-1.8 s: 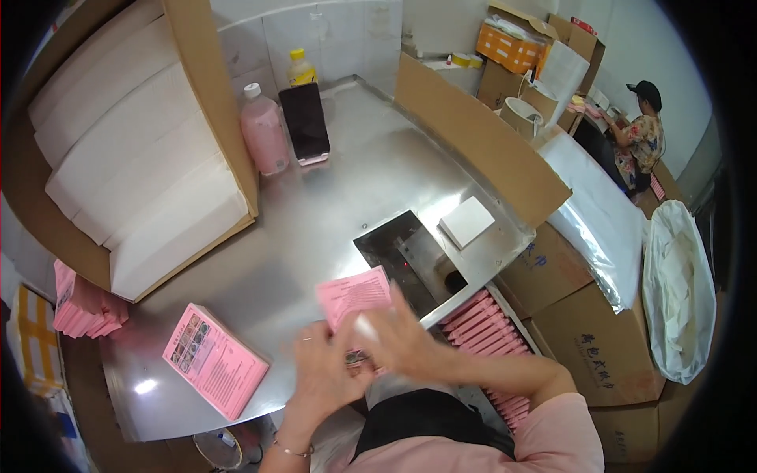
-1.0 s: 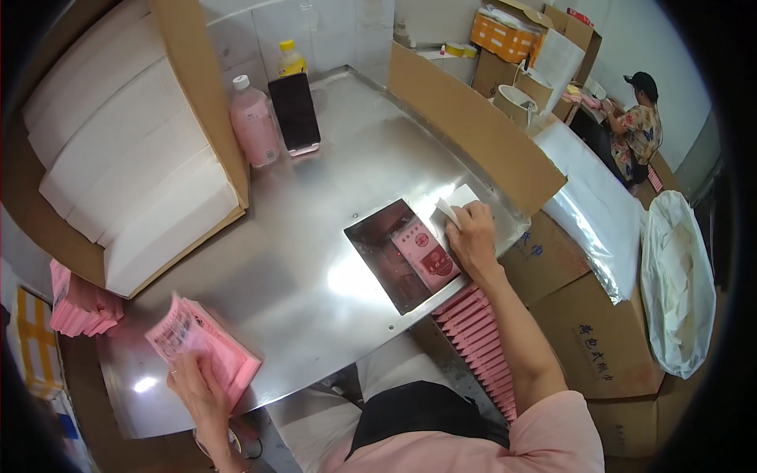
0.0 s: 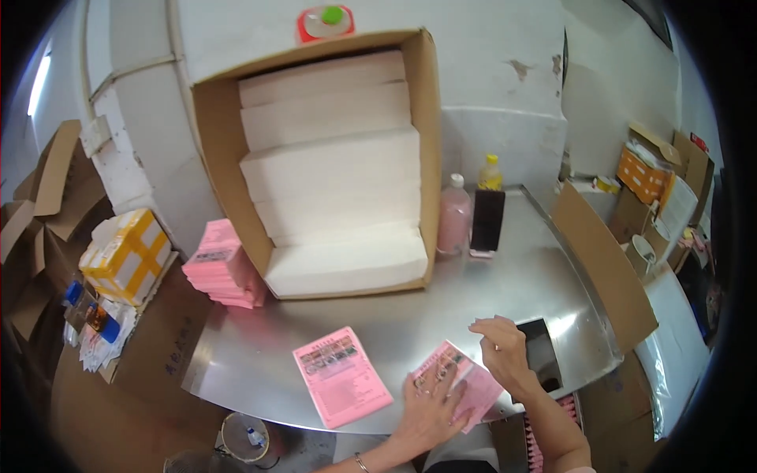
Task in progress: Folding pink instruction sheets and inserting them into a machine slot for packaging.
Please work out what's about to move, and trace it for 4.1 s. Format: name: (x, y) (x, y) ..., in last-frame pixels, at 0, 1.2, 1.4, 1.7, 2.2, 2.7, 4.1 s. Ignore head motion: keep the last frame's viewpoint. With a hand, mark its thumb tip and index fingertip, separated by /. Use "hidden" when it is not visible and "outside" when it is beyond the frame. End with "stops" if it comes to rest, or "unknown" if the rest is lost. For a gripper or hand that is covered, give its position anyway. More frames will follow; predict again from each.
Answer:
pink printed sleeve: (458, 384) (443, 388) stops
long white tissue stack: (345, 265) (349, 269) (345, 270) (347, 288) (443, 286) (451, 288) (437, 296)
left hand: (468, 410)/(461, 380) (306, 261)/(298, 264) (306, 291)/(319, 265) (305, 291)/(269, 261) (390, 304)/(361, 276) (407, 297)/(375, 278) (400, 304)/(378, 285)
right hand: (484, 337)/(472, 330) (386, 249)/(414, 232) (391, 253)/(422, 231) (399, 293)/(423, 254) (529, 273)/(527, 269) (503, 288)/(514, 266) (532, 305)/(529, 279)

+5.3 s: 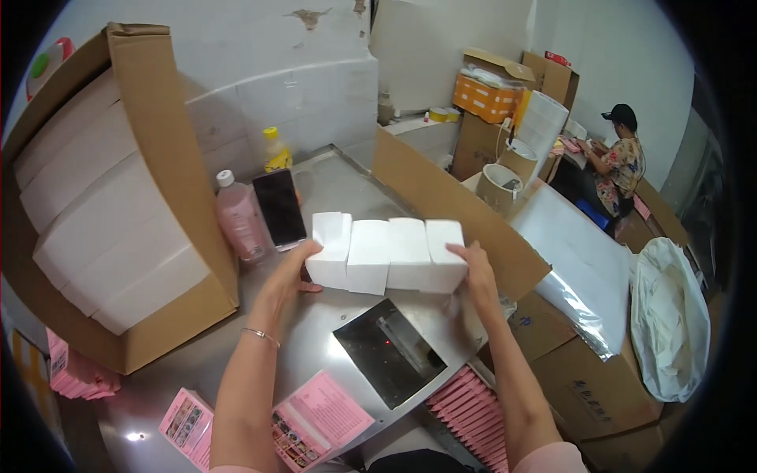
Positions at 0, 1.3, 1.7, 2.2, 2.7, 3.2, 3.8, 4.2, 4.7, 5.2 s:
pink printed sleeve: (317, 421) (316, 408) (320, 407) (322, 412) (330, 414) (328, 381) (396, 413) (396, 413) hidden hidden
pink printed sleeve: (189, 428) (189, 428) (189, 428) (189, 428) (189, 428) (189, 428) (209, 436) (356, 399) (317, 411) (335, 398)
long white tissue stack: (387, 255) (413, 253) stops
short white tissue stack: (445, 255) (441, 301) stops
short white tissue stack: (408, 254) (425, 260) stops
folded white tissues: hidden (439, 284) (439, 284) (441, 284) (453, 278) hidden hidden hidden hidden hidden
left hand: (318, 246)/(323, 249) (331, 420)/(302, 404) (337, 415)/(310, 405) (333, 413)/(310, 403) (335, 412)/(319, 405) (356, 423)/(333, 385) (209, 450)/(203, 442) (352, 427)/(348, 411) (341, 422)/(314, 393) (357, 420)/(324, 404)
right hand: (468, 254)/(450, 251) (445, 291)/(446, 289) (447, 297)/(447, 288) (445, 297)/(445, 284) (455, 293)/(454, 273) (348, 379)/(345, 368) (441, 295)/(444, 284) (425, 324)/(422, 302) (374, 384)/(365, 366) (442, 295)/(443, 288)

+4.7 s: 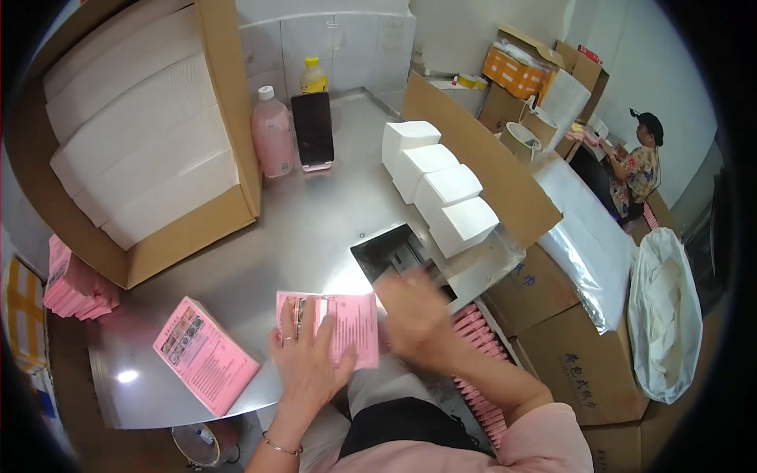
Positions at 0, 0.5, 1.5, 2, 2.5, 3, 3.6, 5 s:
pink printed sleeve: (328, 329) (347, 317) (421, 276) (421, 276) hidden hidden hidden hidden
pink printed sleeve: (206, 355) (206, 355) (206, 350) (362, 311) (336, 318) (350, 310) (352, 302) hidden
pink printed sleeve: hidden hidden hidden (212, 352) (212, 352) (212, 352) (212, 352) (367, 304)
folded white tissues: hidden hidden hidden (465, 217) (335, 300) hidden hidden hidden
folded white tissues: hidden hidden hidden hidden hidden (464, 220) (360, 319) hidden
left hand: (349, 345)/(329, 307) (366, 344)/(336, 321) (215, 374)/(207, 365) (361, 347)/(358, 327) (357, 345)/(338, 306) (367, 340)/(339, 317) (353, 346)/(345, 298) (367, 340)/(346, 293)
right hand: (391, 304)/(386, 280) (465, 228)/(466, 222) (442, 249)/(441, 232) (455, 241)/(456, 219) (377, 316)/(372, 294) (462, 231)/(465, 228) (361, 341)/(349, 326) (350, 332)/(346, 317)

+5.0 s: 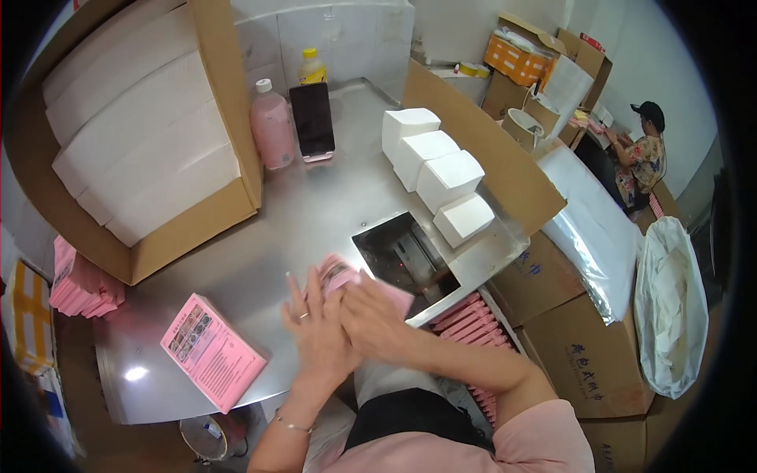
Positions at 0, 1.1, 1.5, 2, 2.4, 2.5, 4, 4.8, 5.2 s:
pink printed sleeve: (362, 296) (361, 314) (367, 270) (425, 266) (425, 266) hidden hidden hidden hidden
pink printed sleeve: (213, 352) hidden hidden (212, 347) (344, 312) (347, 313) (344, 302) (425, 264) hidden
pink printed sleeve: hidden hidden hidden hidden (213, 354) (213, 354) (213, 354) (214, 344) (353, 302)
folded white tissues: hidden hidden hidden hidden hidden hidden hidden (462, 216) (355, 337)
left hand: (363, 332)/(340, 285) (361, 346)/(351, 309) (344, 342)/(339, 295) (216, 363)/(210, 351) (355, 328)/(343, 323) (357, 329)/(344, 326) (350, 350)/(334, 306) (210, 360)/(208, 350) (357, 354)/(339, 309)
right hand: (346, 324)/(341, 309) (416, 291)/(403, 271) (367, 281)/(367, 270) (455, 229)/(460, 223) (458, 227)/(459, 224) (461, 228)/(461, 220) (359, 349)/(341, 330) (452, 237)/(456, 231) (364, 356)/(346, 341)

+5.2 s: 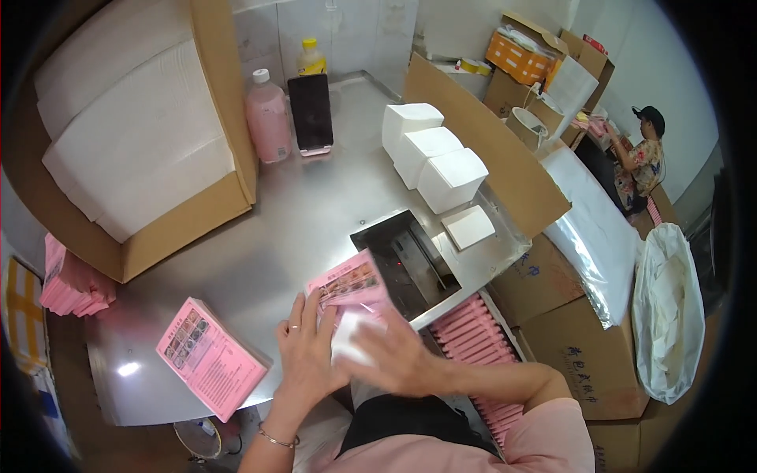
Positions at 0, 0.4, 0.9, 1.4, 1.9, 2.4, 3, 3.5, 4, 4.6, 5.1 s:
pink printed sleeve: (352, 302) (341, 298) (350, 299) (350, 300) (351, 300) (344, 292) (400, 278) (427, 268) hidden hidden hidden
pink printed sleeve: (211, 358) (211, 358) (211, 358) (211, 358) (211, 358) (211, 358) (211, 358) (207, 352) (348, 310) (338, 294) (348, 303)
short white tissue stack: (468, 227) (471, 223) (487, 144) hidden hidden hidden hidden hidden hidden hidden hidden
short white tissue stack: (452, 180) (452, 180) (452, 180) (452, 180) (452, 180) (452, 180) (452, 180) (464, 205) (462, 215) stops
folded white tissues: (354, 337) (335, 300) hidden hidden hidden hidden hidden hidden hidden hidden hidden
folded white tissues: hidden hidden hidden (451, 164) (454, 165) (347, 341) hidden hidden hidden hidden hidden
left hand: (356, 354)/(338, 308) (352, 329)/(331, 294) (363, 329)/(337, 303) (363, 325)/(340, 302) (365, 325)/(340, 302) (344, 340)/(331, 298) (306, 369)/(309, 353) (200, 369)/(196, 361) (353, 331)/(350, 317) (357, 328)/(335, 295) (366, 329)/(345, 305)
right hand: (363, 356)/(345, 342) (430, 250)/(444, 234) (473, 171)/(473, 159) (442, 180)/(447, 174) (445, 182)/(448, 180) (368, 346)/(348, 332) (399, 268)/(401, 266) (453, 219)/(464, 202) (466, 217)/(466, 202) (443, 234)/(452, 213) (462, 216)/(464, 210)

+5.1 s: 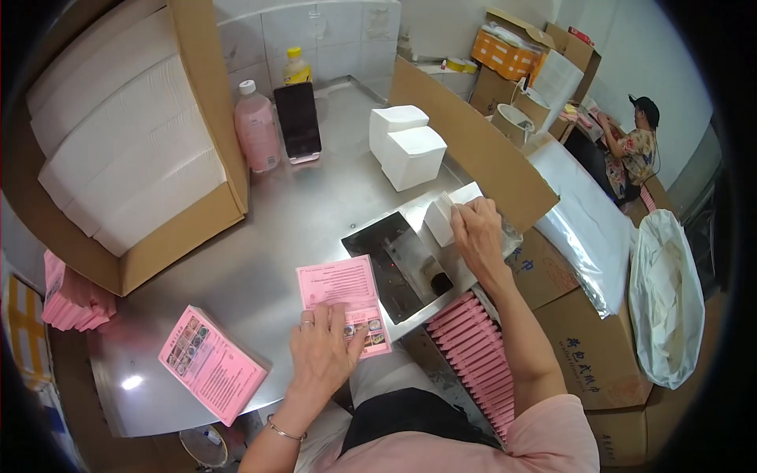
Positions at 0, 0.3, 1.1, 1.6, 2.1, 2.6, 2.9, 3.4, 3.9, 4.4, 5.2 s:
pink printed sleeve: (343, 307) (358, 314) (413, 264) hidden hidden hidden hidden hidden hidden hidden hidden
pink printed sleeve: (212, 364) (212, 364) (207, 362) (348, 318) (333, 314) (355, 317) (340, 294) (413, 267) hidden hidden hidden
pink printed sleeve: hidden hidden hidden (212, 368) (212, 368) (212, 368) (212, 368) (212, 360) (348, 314) (313, 318) (338, 303)
folded white tissues: (457, 202) (412, 236) hidden hidden hidden hidden hidden hidden hidden hidden hidden
folded white tissues: hidden hidden hidden (356, 309) (327, 319) hidden hidden hidden hidden hidden hidden
folded white tissues: hidden hidden hidden hidden hidden hidden hidden hidden (381, 261) (313, 311) hidden
left hand: (362, 332)/(339, 310) (356, 344)/(346, 311) (208, 391)/(196, 373) (348, 363)/(341, 319) (348, 340)/(326, 310) (355, 347)/(344, 316) (363, 347)/(338, 293) (214, 384)/(204, 369) (350, 353)/(342, 316) (338, 337)/(317, 304) (348, 350)/(329, 304)
right hand: (452, 216)/(454, 210) (421, 268)/(414, 246) (437, 230)/(444, 218) (385, 323)/(370, 303) (427, 243)/(431, 231) (426, 258)/(418, 238) (349, 316)/(341, 298) (440, 231)/(444, 225) (395, 298)/(382, 278) (404, 271)/(406, 254) (351, 349)/(338, 332)

